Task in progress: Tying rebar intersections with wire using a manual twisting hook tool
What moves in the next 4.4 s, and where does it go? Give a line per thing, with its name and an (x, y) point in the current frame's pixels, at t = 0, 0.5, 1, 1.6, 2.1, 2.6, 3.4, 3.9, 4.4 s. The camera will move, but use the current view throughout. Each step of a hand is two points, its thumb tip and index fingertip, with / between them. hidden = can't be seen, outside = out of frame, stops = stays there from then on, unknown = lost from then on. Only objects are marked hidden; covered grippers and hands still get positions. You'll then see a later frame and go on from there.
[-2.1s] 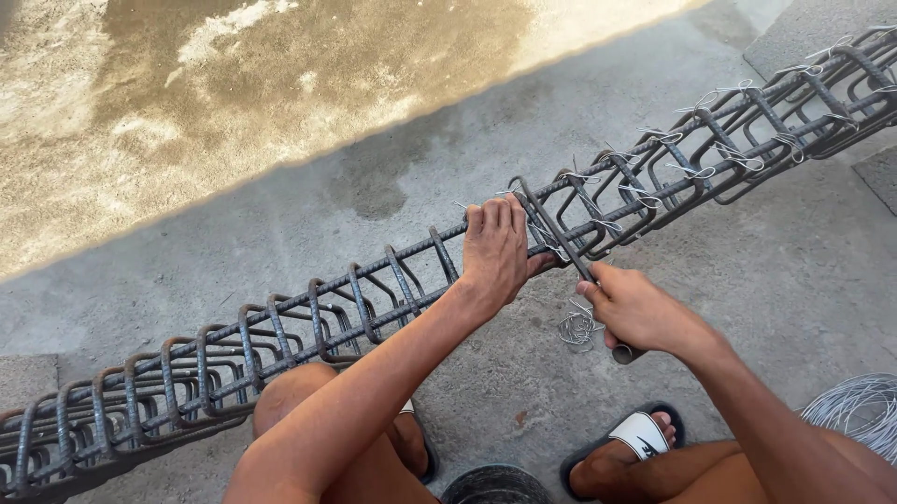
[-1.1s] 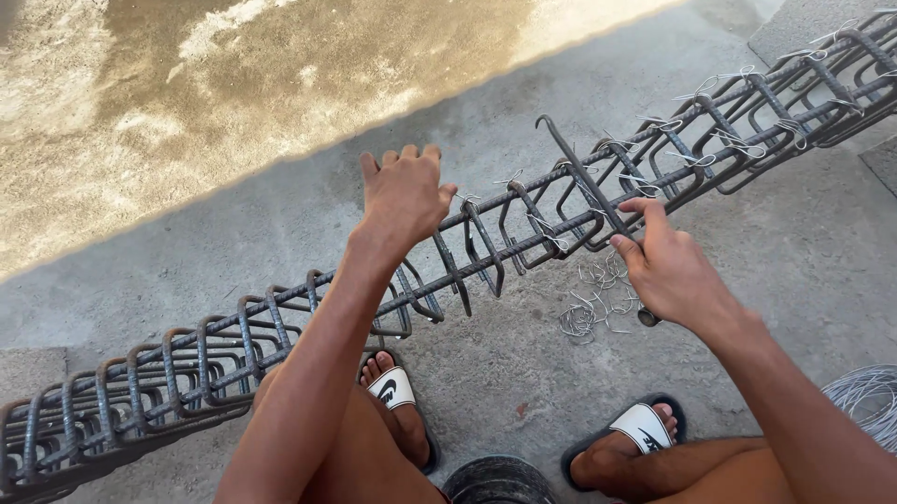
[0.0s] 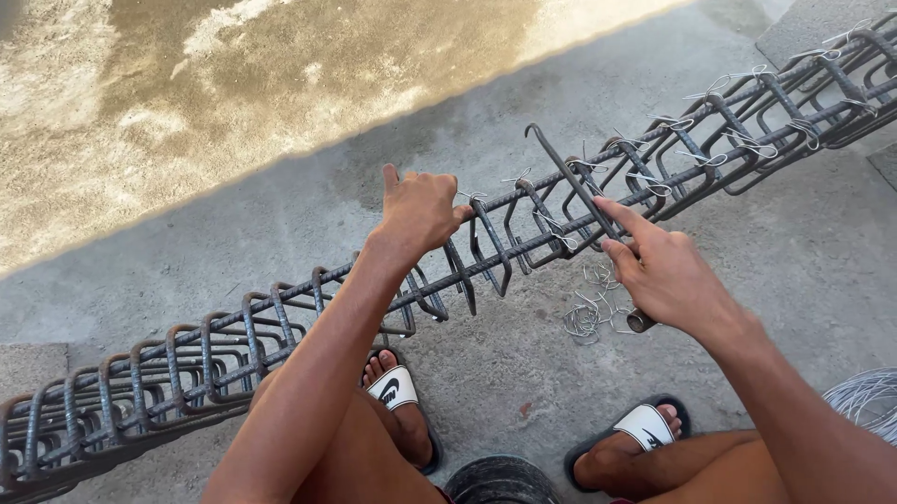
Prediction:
metal T-handled twisting hook: (594, 210) (629, 198) (773, 247) (763, 237) (721, 244) (699, 258) (695, 239) (665, 203) (647, 201)
left hand: (466, 211)/(444, 205) (512, 145)/(496, 168) (603, 352)/(596, 341) (582, 349)/(579, 339) (580, 359)/(576, 350) (572, 355)/(568, 327) (594, 353)/(581, 353) (591, 334)/(591, 336) (584, 327)/(587, 329)
right hand: (615, 245)/(598, 206) (640, 247)/(648, 201) (759, 303)/(745, 282) (766, 326)/(748, 295) (732, 320)/(716, 289) (723, 333)/(701, 305) (712, 303)/(696, 276) (673, 242)/(659, 236) (654, 233)/(641, 236)

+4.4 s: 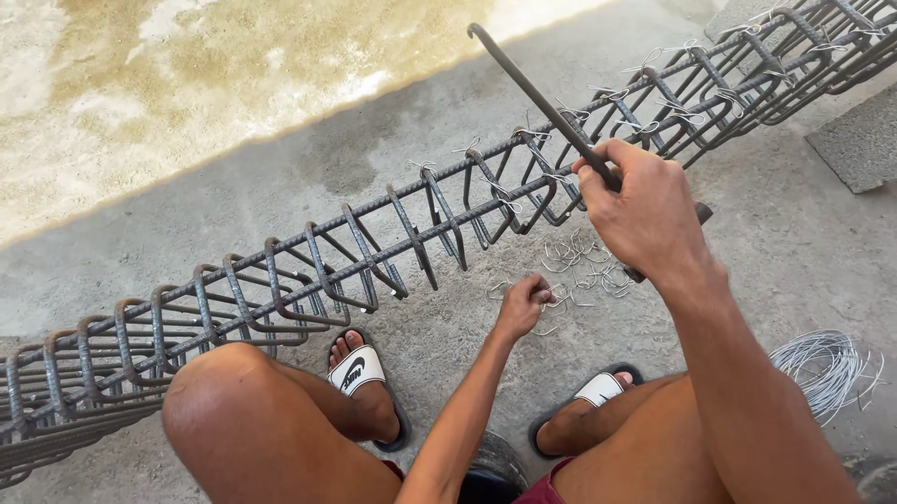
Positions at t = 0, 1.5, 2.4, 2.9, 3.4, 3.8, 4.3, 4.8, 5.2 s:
metal T-handled twisting hook: (577, 143) (573, 156) (521, 238) (555, 221) (511, 268) (532, 234) (516, 257) (508, 254) (531, 232)
short folded piece of tie wire: (548, 297) (560, 203) (513, 263) (524, 267) (511, 295) (508, 271) (505, 281) (504, 282) (508, 266)
left hand: (548, 294)/(551, 295) (530, 193)/(534, 203) (507, 249)/(489, 282) (508, 259)/(491, 296) (496, 301)/(480, 320) (479, 280)/(466, 290) (483, 284)/(462, 299) (470, 291)/(479, 299) (450, 261)/(475, 273)
right hand: (585, 173)/(575, 178) (583, 183)/(578, 231) (526, 265)/(526, 297) (545, 260)/(572, 293) (520, 290)/(555, 322) (528, 270)/(525, 300) (519, 287)/(536, 314) (521, 281)/(535, 310) (531, 261)/(537, 303)

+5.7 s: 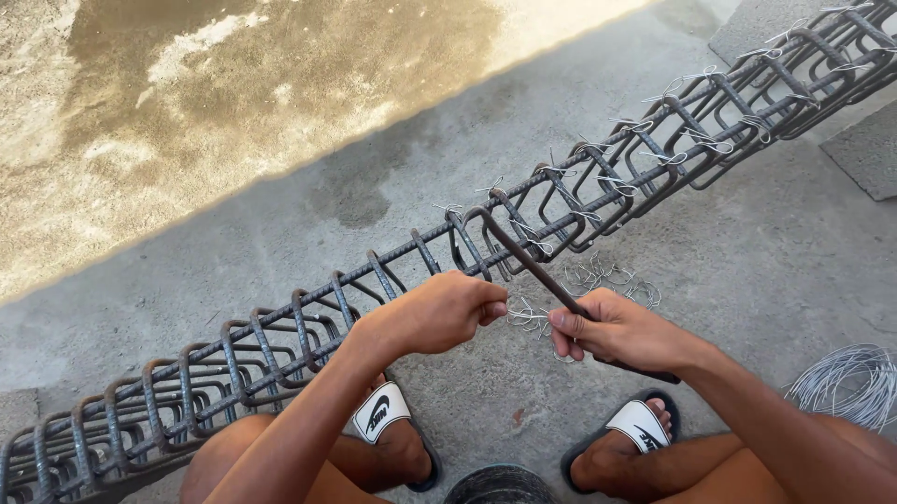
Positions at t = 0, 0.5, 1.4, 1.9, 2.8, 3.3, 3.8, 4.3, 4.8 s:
metal T-handled twisting hook: (554, 287) (567, 278) (558, 280) (524, 292) (583, 284) (593, 292) (548, 298) (557, 278) (567, 267)
short folded piece of tie wire: (528, 315) (551, 310) (552, 306) (526, 311) (546, 318) (537, 317) (505, 292) (506, 271) (522, 281)
left hand: (485, 306)/(480, 325) (534, 301)/(505, 318) (516, 316)/(517, 328) (494, 327)/(499, 321) (523, 325)/(501, 332) (527, 312)/(509, 355) (518, 285)/(524, 306) (517, 270)/(524, 291) (532, 256)/(558, 261)
right hand: (554, 315)/(566, 358) (563, 313)/(580, 352) (560, 312)/(582, 346) (542, 317)/(560, 348) (583, 314)/(575, 331) (578, 325)/(556, 340) (511, 336)/(517, 318) (506, 321)/(530, 306) (531, 305)/(528, 295)

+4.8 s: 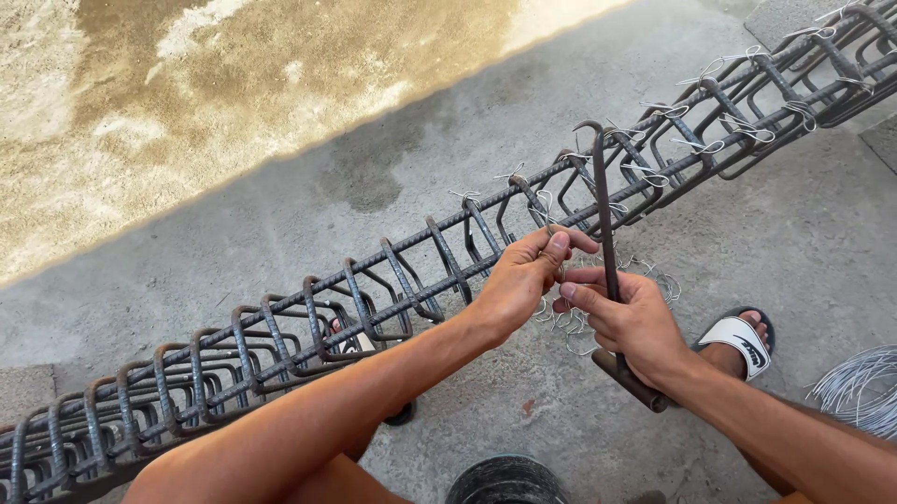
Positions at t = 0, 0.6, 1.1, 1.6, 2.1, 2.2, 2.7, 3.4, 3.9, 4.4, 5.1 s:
metal T-handled twisting hook: (608, 252) (631, 259) (613, 252) (566, 247) (546, 247) (545, 247) (537, 243) (532, 226) (538, 235) (568, 228) (571, 235)
short folded piece of tie wire: (558, 266) (563, 271) (555, 267) (528, 264) (522, 260) (521, 261) (521, 259) (517, 247) (532, 251) stops
left hand: (571, 239)/(600, 245) (452, 222)/(453, 250) (481, 245)/(475, 255) (492, 254)/(483, 261) (494, 255)/(481, 261) (496, 256)/(480, 262) (502, 258)/(483, 256) (509, 262)/(485, 248) (527, 248)/(504, 251) (518, 242)/(490, 231) (515, 237)/(484, 230)
right hand: (566, 292)/(563, 282) (604, 290)/(604, 294) (593, 279)/(593, 279) (548, 275)/(550, 270) (540, 269)/(539, 268) (540, 269)/(540, 271) (538, 269)/(545, 277) (536, 253)/(537, 264) (541, 258)/(543, 277) (562, 250)/(548, 248) (569, 266)/(552, 262)

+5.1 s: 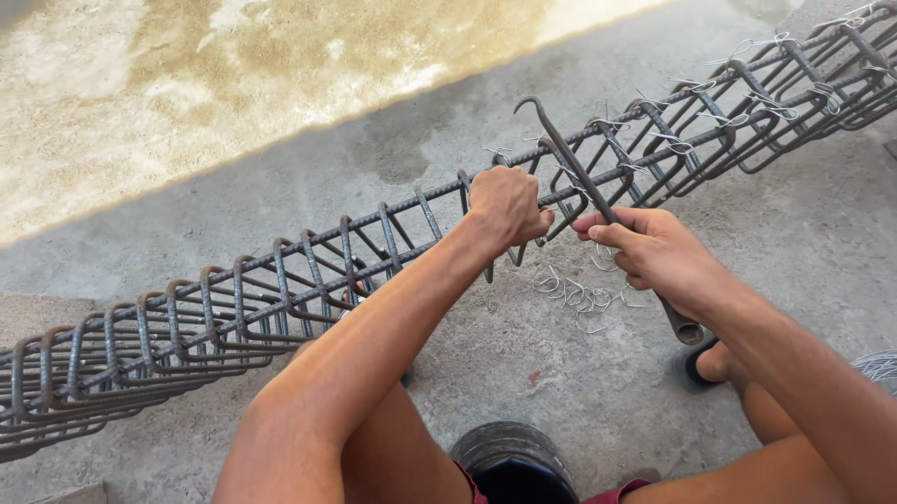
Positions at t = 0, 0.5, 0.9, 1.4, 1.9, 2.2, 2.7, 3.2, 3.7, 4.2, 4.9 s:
metal T-handled twisting hook: (603, 207) (610, 226) (607, 221) (619, 232) (634, 258) (630, 280) (605, 271) (611, 271) (615, 285) (608, 294) (612, 314)
short folded piece of tie wire: (559, 224) hidden hidden hidden hidden hidden hidden hidden hidden hidden (532, 238)
left hand: (544, 214)/(513, 205) (565, 223)/(507, 219) (564, 212)/(515, 217) (531, 193)/(509, 204) (513, 195)/(508, 196) (515, 199)/(509, 206) (507, 204)/(508, 208) (503, 209)/(506, 215) (511, 207)/(499, 218) (529, 207)/(503, 219) (535, 208)/(518, 216)
right hand: (598, 237)/(580, 234) (612, 237)/(622, 271) (611, 239)/(630, 270) (621, 247)/(632, 278) (645, 281)/(648, 305) (635, 293)/(629, 287) (629, 303)/(582, 243) (644, 310)/(587, 252) (664, 322)/(624, 276) (657, 345)/(618, 284) (644, 420)/(627, 326)

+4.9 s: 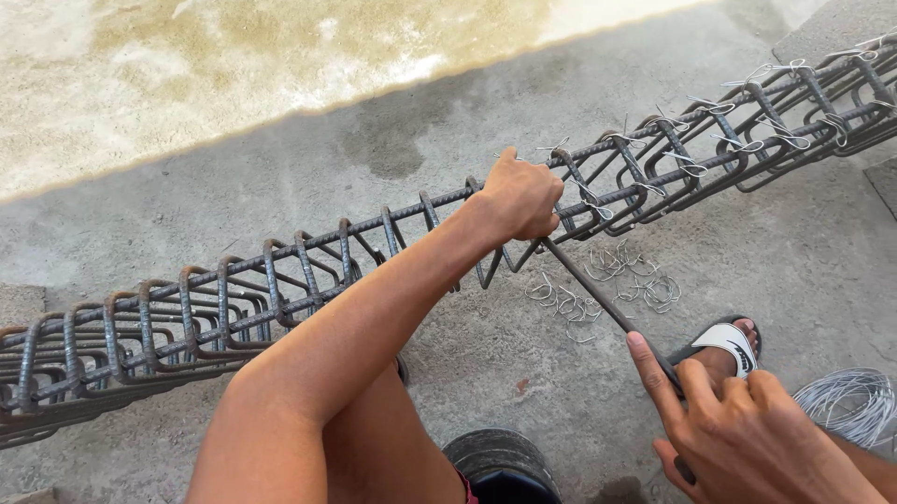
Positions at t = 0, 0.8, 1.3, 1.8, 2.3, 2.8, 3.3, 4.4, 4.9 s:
short folded piece of tie wire: (541, 245) (544, 238) (547, 232) (544, 225) (540, 230) (542, 226) (544, 221) (540, 219) (533, 219)
left hand: (545, 215)/(528, 221) (540, 203)/(538, 215) (526, 205)/(530, 221) (521, 204)/(528, 211) (516, 203)/(523, 199) (538, 205)/(524, 198) (535, 202)/(525, 195) (549, 194)/(533, 203) (534, 197)/(532, 207)
right hand: (655, 432)/(642, 338) (634, 431)/(624, 335) (643, 435)/(644, 340) (650, 439)/(649, 337) (656, 446)/(651, 344) (656, 443)/(651, 340) (655, 434)/(652, 340) (640, 430)/(635, 334) unknown

